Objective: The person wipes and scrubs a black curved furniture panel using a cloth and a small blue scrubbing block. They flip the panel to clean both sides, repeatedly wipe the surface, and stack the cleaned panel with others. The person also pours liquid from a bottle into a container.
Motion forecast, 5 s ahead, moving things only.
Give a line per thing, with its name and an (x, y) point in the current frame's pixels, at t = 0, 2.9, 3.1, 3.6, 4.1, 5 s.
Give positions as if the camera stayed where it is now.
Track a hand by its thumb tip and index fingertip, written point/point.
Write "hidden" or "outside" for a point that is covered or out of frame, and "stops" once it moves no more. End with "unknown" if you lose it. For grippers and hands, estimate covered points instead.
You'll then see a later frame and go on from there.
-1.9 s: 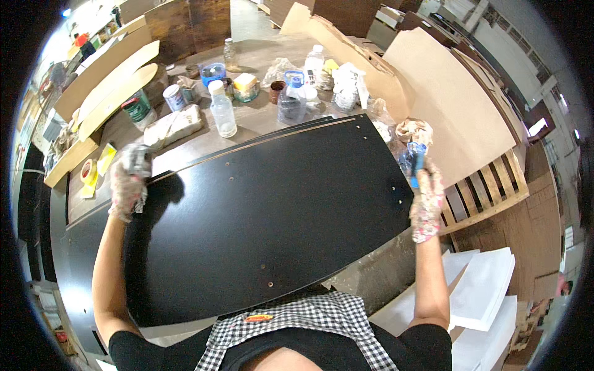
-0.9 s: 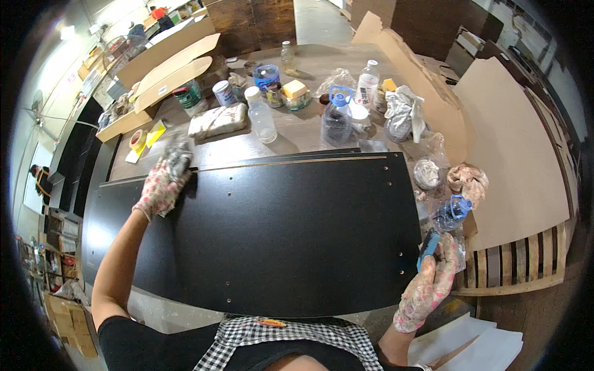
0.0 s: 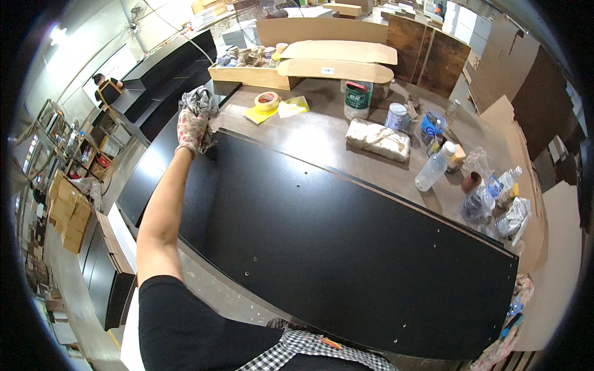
stained grey cloth: (200, 106) (483, 217) (469, 210) (363, 162) (372, 167) (376, 171)
small blue scrubbing block: (510, 326) (457, 355) (487, 356) (450, 351) (447, 354) (371, 335)
black furniture panel: (302, 237) (376, 239) (362, 232) (376, 232) stops
left hand: (211, 116)/(207, 114) (476, 233)/(470, 215) (461, 224)/(453, 206) (354, 177)/(353, 158) (358, 181)/(357, 162) (362, 184)/(354, 166)
right hand: (509, 331)/(516, 324) (447, 364)/(467, 355) (474, 358)/(492, 353) (435, 358)/(456, 353) (436, 356)/(452, 352) (351, 346)/(367, 343)

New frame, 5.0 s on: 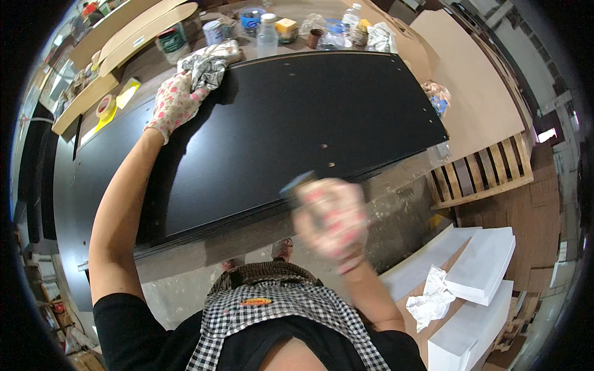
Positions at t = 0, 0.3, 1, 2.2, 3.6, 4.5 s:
stained grey cloth: (206, 72) (140, 100) (96, 131) (94, 133) (262, 79) (220, 151)
small blue scrubbing block: (300, 186) (188, 249) (138, 246) (143, 250) (461, 139) (393, 69)
left hand: (201, 90)/(187, 84) (137, 119)/(130, 109) (96, 149)/(92, 140) (94, 148)/(91, 138) (251, 117)/(255, 82) (217, 201)/(204, 148)
right hand: (296, 214)/(300, 193) (214, 257)/(205, 243) (149, 259)/(131, 247) (148, 253)/(131, 240) (460, 144)/(466, 138) (404, 80)/(398, 59)

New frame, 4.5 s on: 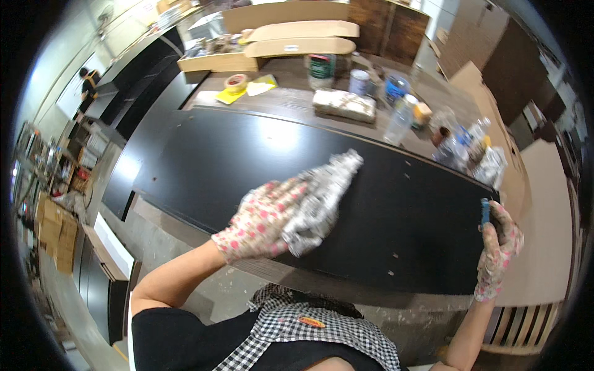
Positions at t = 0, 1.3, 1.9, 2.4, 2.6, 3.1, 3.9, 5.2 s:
stained grey cloth: (317, 204) (153, 165) (112, 178) (147, 164) (154, 135) (113, 130) (120, 239) (202, 183)
small blue scrubbing block: (485, 213) (184, 117) (257, 85) (268, 115) (267, 115) (274, 112) (154, 176) (230, 119)
black furniture panel: (343, 209) (343, 209) (343, 209) (297, 213) (299, 216) (302, 199) (281, 207) (281, 207)
left hand: (290, 238)/(307, 193) (150, 184)/(143, 169) (122, 186)/(108, 173) (143, 165)/(147, 166) (157, 159)/(155, 150) (102, 132)/(106, 132) (103, 244)/(108, 237) (180, 209)/(188, 189)
right hand: (489, 228)/(494, 206) (192, 117)/(189, 117) (256, 85)/(256, 73) (270, 113)/(276, 95) (269, 115)/(277, 97) (278, 113)/(280, 97) (157, 178)/(157, 174) (230, 124)/(230, 117)

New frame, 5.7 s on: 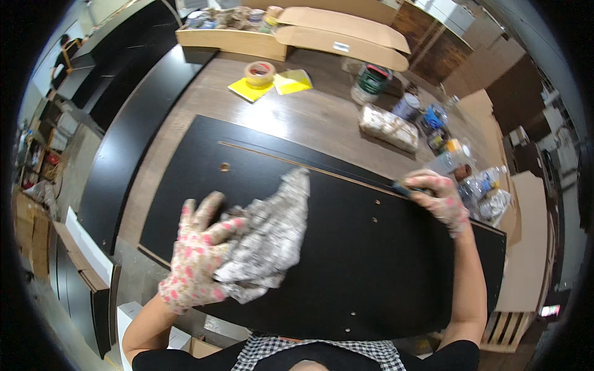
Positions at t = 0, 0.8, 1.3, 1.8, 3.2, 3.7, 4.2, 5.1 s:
stained grey cloth: (267, 239) (273, 233) (298, 275) (297, 268) (427, 277) (421, 281) (423, 285) (428, 287)
small blue scrubbing block: (406, 189) (378, 188) (345, 175) (420, 206) (491, 235) (506, 244) (466, 227) (500, 246)
left hand: (254, 287)/(250, 242) (267, 272)/(262, 235) (254, 312)/(280, 284) (263, 309)/(276, 282) (407, 316)/(411, 300) (401, 324)/(406, 306) (401, 325)/(410, 307) (406, 324)/(413, 308)
right hand: (406, 194)/(403, 180) (385, 202)/(385, 187) (345, 186)/(338, 169) (420, 218)/(418, 204) (491, 243)/(492, 235) (507, 246)/(508, 243) (468, 238)/(470, 229) (501, 252)/(502, 248)

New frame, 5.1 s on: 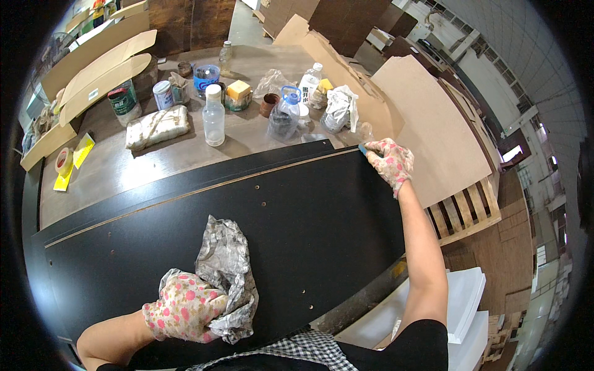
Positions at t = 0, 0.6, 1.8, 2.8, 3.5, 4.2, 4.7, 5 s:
stained grey cloth: (229, 275) (196, 286) (111, 314) (349, 153) (85, 230) (151, 218) (415, 203) (293, 237)
small blue scrubbing block: (364, 149) (233, 184) (145, 191) (422, 202) (357, 237) (407, 253) (440, 251) (412, 265)
left hand: (222, 331)/(214, 310) (184, 342)/(185, 321) (127, 362)/(115, 344) (352, 191)/(358, 160) (97, 241)/(81, 211) (168, 249)/(154, 208) (401, 243)/(415, 215) (299, 287)/(300, 249)
right hand: (369, 155)/(371, 149) (235, 191)/(234, 179) (148, 198)/(147, 186) (426, 213)/(428, 198) (378, 248)/(370, 223) (419, 268)/(416, 244) (452, 262)/(439, 241) (424, 269)/(404, 244)

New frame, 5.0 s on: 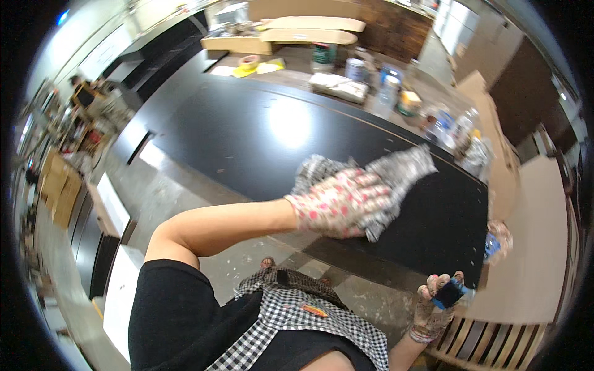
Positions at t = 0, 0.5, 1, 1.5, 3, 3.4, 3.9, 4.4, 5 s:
stained grey cloth: (388, 185) (140, 160) (160, 170) (168, 224) (98, 236) (111, 206) (122, 178) (126, 179) (126, 184)
small blue scrubbing block: (450, 294) (251, 237) (254, 219) (317, 284) (125, 157) (138, 149) (145, 162) (160, 173) (172, 183)
black furniture panel: (325, 162) (325, 162) (329, 151) (347, 197) (166, 170) (178, 147) (187, 120) (184, 122) (178, 121)
left hand: (360, 230)/(386, 198) (137, 145)/(141, 149) (163, 142)/(167, 144) (176, 193)/(191, 184) (90, 218)/(94, 215) (104, 187)/(108, 187) (121, 157)/(125, 158) (128, 159)/(130, 165) (130, 161)/(129, 168)
right hand: (457, 305)/(458, 270) (260, 243)/(258, 216) (256, 226)/(275, 195) (326, 299)/(331, 253) (125, 154)/(128, 151) (136, 146)/(142, 142) (145, 158)/(150, 151) (163, 162)/(167, 159) (170, 179)/(183, 173)

